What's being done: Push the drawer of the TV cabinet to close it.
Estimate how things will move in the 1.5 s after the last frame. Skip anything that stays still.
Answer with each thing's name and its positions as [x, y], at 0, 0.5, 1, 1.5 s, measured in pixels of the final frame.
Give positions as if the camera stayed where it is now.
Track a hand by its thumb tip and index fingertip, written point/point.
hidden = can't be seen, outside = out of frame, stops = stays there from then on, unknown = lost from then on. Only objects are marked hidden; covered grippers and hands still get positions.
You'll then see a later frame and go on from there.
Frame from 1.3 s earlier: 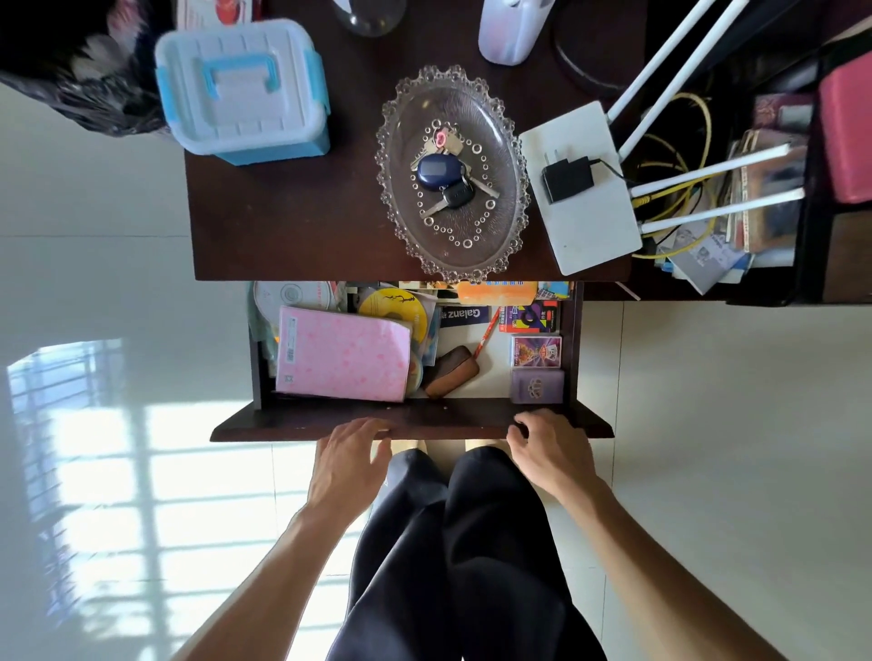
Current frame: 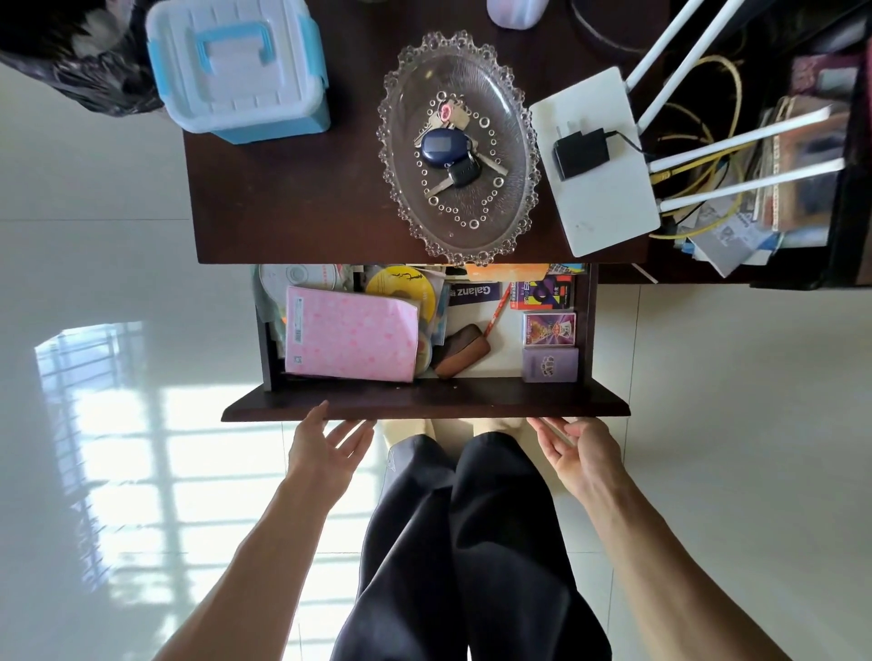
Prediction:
dark wooden cabinet drawer: [426, 398] [426, 358] [422, 296] [429, 270]
left hand: [336, 405]/[345, 406] [340, 368]/[338, 373] [335, 309]/[336, 304] [336, 261]/[338, 251]
right hand: [562, 440]/[555, 412] [558, 404]/[564, 369] [557, 339]/[570, 306] [557, 302]/[571, 272]

